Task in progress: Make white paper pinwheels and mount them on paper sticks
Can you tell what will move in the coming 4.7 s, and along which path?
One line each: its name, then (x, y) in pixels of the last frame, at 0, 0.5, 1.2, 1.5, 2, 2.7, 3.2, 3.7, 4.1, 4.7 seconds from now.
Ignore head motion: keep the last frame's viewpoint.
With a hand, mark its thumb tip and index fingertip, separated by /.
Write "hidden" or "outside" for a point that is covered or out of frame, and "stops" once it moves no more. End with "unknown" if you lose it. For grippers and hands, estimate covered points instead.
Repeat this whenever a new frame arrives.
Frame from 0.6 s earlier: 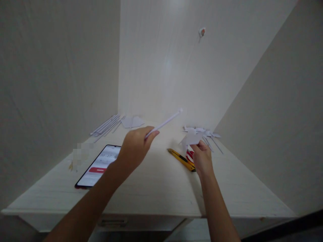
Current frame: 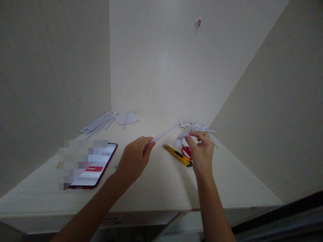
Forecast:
rolled white paper stick: (153, 141) (153, 141) (154, 142) (155, 142) (157, 143) (158, 145) (156, 141) (164, 130) (154, 153) (151, 201)
white paper pinwheel head: (186, 134) (184, 133) (183, 133) (187, 132) (193, 136) (192, 137) (188, 129) (181, 109) (171, 121) (153, 153)
left hand: (154, 143)/(154, 143) (154, 144)/(155, 143) (154, 145)/(155, 143) (154, 146)/(155, 141) (155, 149)/(159, 141) (155, 150)/(159, 143) (155, 144)/(158, 141) (165, 132)/(166, 137) (161, 141)/(164, 143) (151, 167)/(150, 169)
right hand: (186, 135)/(186, 133) (183, 133)/(184, 132) (182, 133)/(183, 133) (183, 135)/(184, 133) (186, 139)/(189, 140) (183, 138)/(184, 130) (183, 131)/(180, 128) (190, 122)/(189, 122) (183, 126)/(182, 126) (163, 153)/(162, 151)

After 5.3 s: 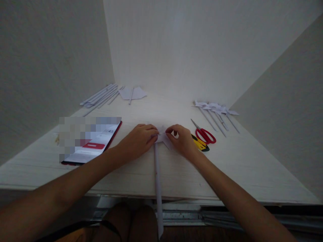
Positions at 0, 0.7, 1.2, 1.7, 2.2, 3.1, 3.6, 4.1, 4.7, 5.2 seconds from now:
rolled white paper stick: (158, 185) (158, 186) (158, 185) (157, 185) (158, 186) (160, 189) (159, 190) (151, 184) stops
white paper pinwheel head: (162, 136) (160, 135) (160, 135) (159, 136) (162, 136) (156, 135) (152, 135) (158, 133) stops
left hand: (157, 137)/(161, 136) (156, 137)/(159, 137) (156, 137)/(159, 138) (156, 137)/(159, 137) (156, 133)/(161, 133) (162, 153)/(152, 160) (159, 152)/(152, 158) stops
right hand: (168, 134)/(166, 134) (166, 135)/(163, 135) (164, 136)/(163, 136) (163, 136)/(163, 134) (175, 128)/(177, 134) (161, 135)/(160, 134) (158, 134)/(157, 135) (176, 117)/(169, 116) (166, 135)/(161, 133) (192, 118)/(197, 113)

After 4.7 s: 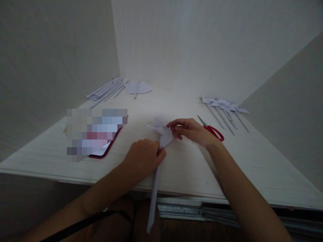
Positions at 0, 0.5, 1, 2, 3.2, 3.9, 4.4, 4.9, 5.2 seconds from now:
white paper pinwheel head: (161, 130) (163, 130) (164, 131) (163, 131) (163, 130) (165, 126) (165, 126) (164, 125) (163, 124)
right hand: (173, 130)/(167, 128) (200, 114)/(206, 108) (174, 129)/(170, 130) (169, 130)/(168, 132) (169, 131)/(169, 131) (171, 127)/(173, 126) (171, 126)/(173, 126) (170, 125)/(171, 127) (173, 126)/(170, 125)

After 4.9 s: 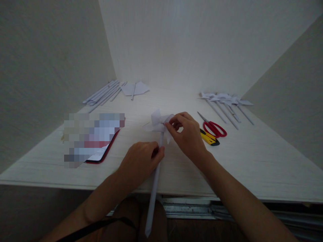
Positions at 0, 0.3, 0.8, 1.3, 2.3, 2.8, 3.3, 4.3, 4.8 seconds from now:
rolled white paper stick: (155, 180) (156, 179) (155, 176) (153, 175) (173, 111) (173, 106) (175, 107) (179, 105) (206, 97)
white paper pinwheel head: (161, 124) (160, 123) (161, 120) (161, 120) (178, 50) (178, 56) (179, 55) (187, 59) (201, 68)
left hand: (163, 148)/(155, 160) (162, 147)/(156, 158) (161, 145)/(155, 158) (161, 143)/(154, 157) (179, 93)/(174, 104) (178, 101)/(173, 107) (172, 107)/(171, 113) (168, 111)/(168, 119) (173, 115)/(169, 124)
right hand: (167, 124)/(169, 126) (171, 125)/(167, 124) (171, 124)/(170, 124) (177, 119)/(175, 121) (162, 132)/(164, 132) (168, 125)/(169, 131) (169, 124)/(168, 127) (173, 116)/(173, 127) (206, 104)/(206, 111)

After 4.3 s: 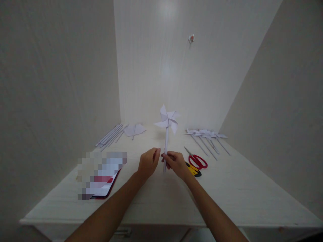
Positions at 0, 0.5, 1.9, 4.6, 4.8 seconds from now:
rolled white paper stick: (166, 145) (186, 138) (193, 145) hidden hidden
white paper pinwheel head: (168, 119) (179, 120) (185, 133) (181, 133) (181, 133)
white paper square: hidden hidden hidden (138, 116) (154, 132)
left hand: (159, 150)/(160, 156) (163, 153)/(161, 160) (166, 156)/(163, 163) unknown
right hand: (163, 154)/(163, 162) (186, 142)/(188, 147) (192, 146)/(196, 149) (147, 115)/(147, 115) (165, 133)/(164, 132)

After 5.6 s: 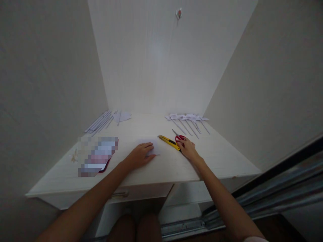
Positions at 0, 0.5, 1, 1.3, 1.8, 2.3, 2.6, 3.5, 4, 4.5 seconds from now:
yellow utility knife: (170, 143) (169, 142) (170, 140) (166, 138) (156, 137) (150, 131) (148, 131) (131, 133) (127, 134) (127, 134)
white paper square: (150, 146) (149, 147) (149, 146) (148, 146) (149, 148) (151, 157) (151, 157) (151, 154) stops
left hand: (154, 155)/(155, 148) (155, 157)/(155, 149) (155, 157)/(155, 150) (156, 157)/(155, 151) (156, 152)/(156, 149) (153, 143)/(153, 147) (153, 142)/(151, 146) unknown
right hand: (179, 142)/(177, 141) (174, 141)/(174, 139) (170, 142)/(172, 142) (162, 130)/(163, 134) (151, 129)/(153, 132) (148, 125)/(146, 129) (146, 130)/(145, 130) (129, 130)/(128, 131) (136, 130)/(135, 130) (159, 159)/(152, 154)

